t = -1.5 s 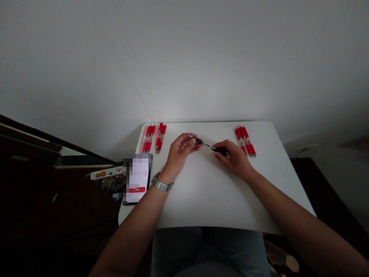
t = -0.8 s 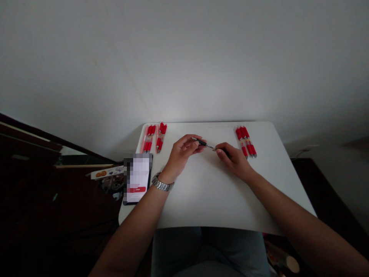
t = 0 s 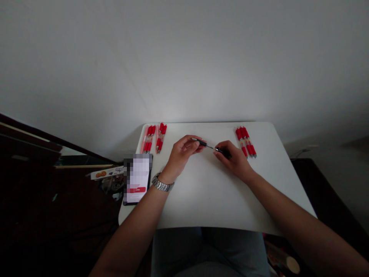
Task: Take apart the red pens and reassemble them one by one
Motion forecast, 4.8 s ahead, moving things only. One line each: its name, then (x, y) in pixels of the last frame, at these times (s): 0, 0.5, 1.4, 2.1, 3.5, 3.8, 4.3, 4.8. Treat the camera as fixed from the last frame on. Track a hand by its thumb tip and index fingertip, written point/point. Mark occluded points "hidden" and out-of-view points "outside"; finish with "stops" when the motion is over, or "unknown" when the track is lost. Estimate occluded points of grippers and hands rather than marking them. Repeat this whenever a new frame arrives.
black pen: (213, 148) (213, 149) (213, 148) (215, 152) (212, 156) (211, 155) (213, 149) (219, 144)
left hand: (199, 144)/(201, 140) (200, 144)/(202, 141) (201, 144)/(201, 143) (207, 150)/(206, 147) (208, 151)/(200, 160) (206, 150)/(200, 159) (196, 142)/(193, 153) (200, 144)/(200, 152)
right hand: (215, 153)/(216, 150) (216, 152)/(215, 151) (215, 153)/(215, 148) (213, 157)/(211, 152) (210, 159)/(212, 165) (209, 158)/(210, 162) (215, 153)/(215, 145) (229, 146)/(229, 143)

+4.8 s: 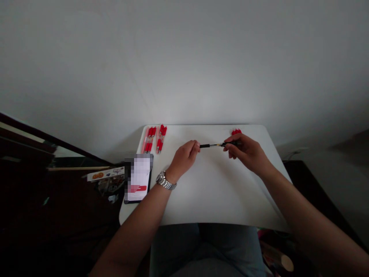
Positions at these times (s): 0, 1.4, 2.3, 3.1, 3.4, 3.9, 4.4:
black pen: (218, 145) (248, 147) (248, 142) stops
left hand: (200, 145)/(200, 152) (218, 153)/(221, 152) (207, 151)/(209, 149) (206, 151)/(209, 149) (205, 150)/(208, 149) (194, 145)/(196, 145) (195, 146)/(196, 146)
right hand: (226, 146)/(226, 144) (246, 148)/(247, 150) (250, 141)/(250, 142) (250, 141)/(251, 142) (249, 140)/(249, 141) (216, 144)/(221, 150) (210, 147)/(213, 152)

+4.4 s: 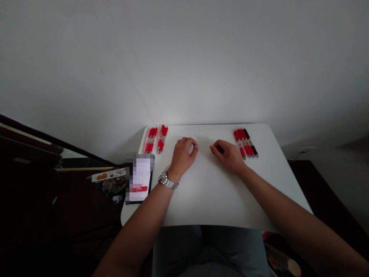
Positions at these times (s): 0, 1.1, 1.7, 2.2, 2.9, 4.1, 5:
red pen: (163, 141) (163, 141) (167, 138) (171, 139) (199, 145) (208, 150) (213, 158)
left hand: (196, 146)/(197, 146) (166, 140)/(164, 137) (167, 143)/(164, 142) (170, 142)/(167, 143) (196, 147)/(195, 146) (198, 143)/(201, 140) (204, 150)/(208, 149)
right hand: (211, 147)/(214, 152) (214, 147)/(217, 151) (213, 147)/(217, 151) (214, 147)/(217, 152) (215, 146)/(218, 150) (211, 154)/(210, 155) (209, 158)/(205, 161)

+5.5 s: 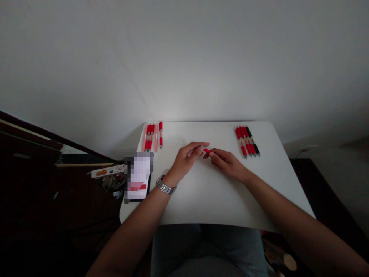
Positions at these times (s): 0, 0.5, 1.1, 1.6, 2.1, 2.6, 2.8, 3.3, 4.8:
left hand: (204, 148)/(209, 144) (204, 148)/(209, 145) (205, 148)/(210, 145) (206, 148)/(209, 148) (205, 151)/(201, 159) (205, 150)/(199, 160) (204, 149)/(198, 160) (204, 148)/(206, 145) (203, 147)/(203, 146)
right hand: (210, 155)/(205, 159) (210, 154)/(206, 159) (211, 152)/(207, 162) (211, 152)/(208, 163) (210, 155)/(206, 167) (208, 159)/(207, 164) (208, 159)/(207, 162) (213, 154)/(206, 155) (211, 154)/(209, 153)

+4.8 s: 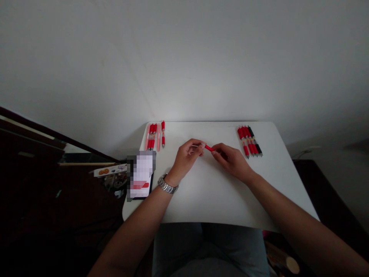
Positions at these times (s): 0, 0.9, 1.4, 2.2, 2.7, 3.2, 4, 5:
left hand: (205, 146)/(205, 145) (206, 147)/(208, 143) (205, 146)/(207, 144) (203, 145)/(204, 144) (196, 142)/(199, 142) (195, 145)/(196, 142) (195, 148)/(197, 144) (199, 144)/(200, 142)

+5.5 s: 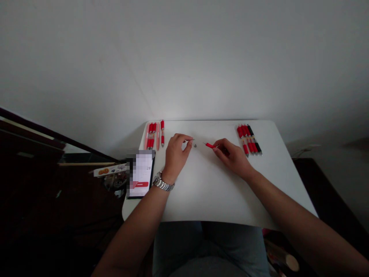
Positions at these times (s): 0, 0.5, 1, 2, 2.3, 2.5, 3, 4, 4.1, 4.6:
red rubber pen grip: (210, 145) (209, 145) (210, 146) (209, 146) (208, 149) (208, 149) (201, 143) (186, 138) (186, 138) (188, 141)
left hand: (191, 141)/(193, 139) (192, 146)/(193, 145) (193, 147)/(193, 145) (203, 147)/(202, 142) (206, 151)/(206, 146) (206, 150)/(206, 146) (201, 144)/(200, 141) (189, 141)/(186, 135) (189, 142)/(187, 136) (191, 144)/(191, 140)

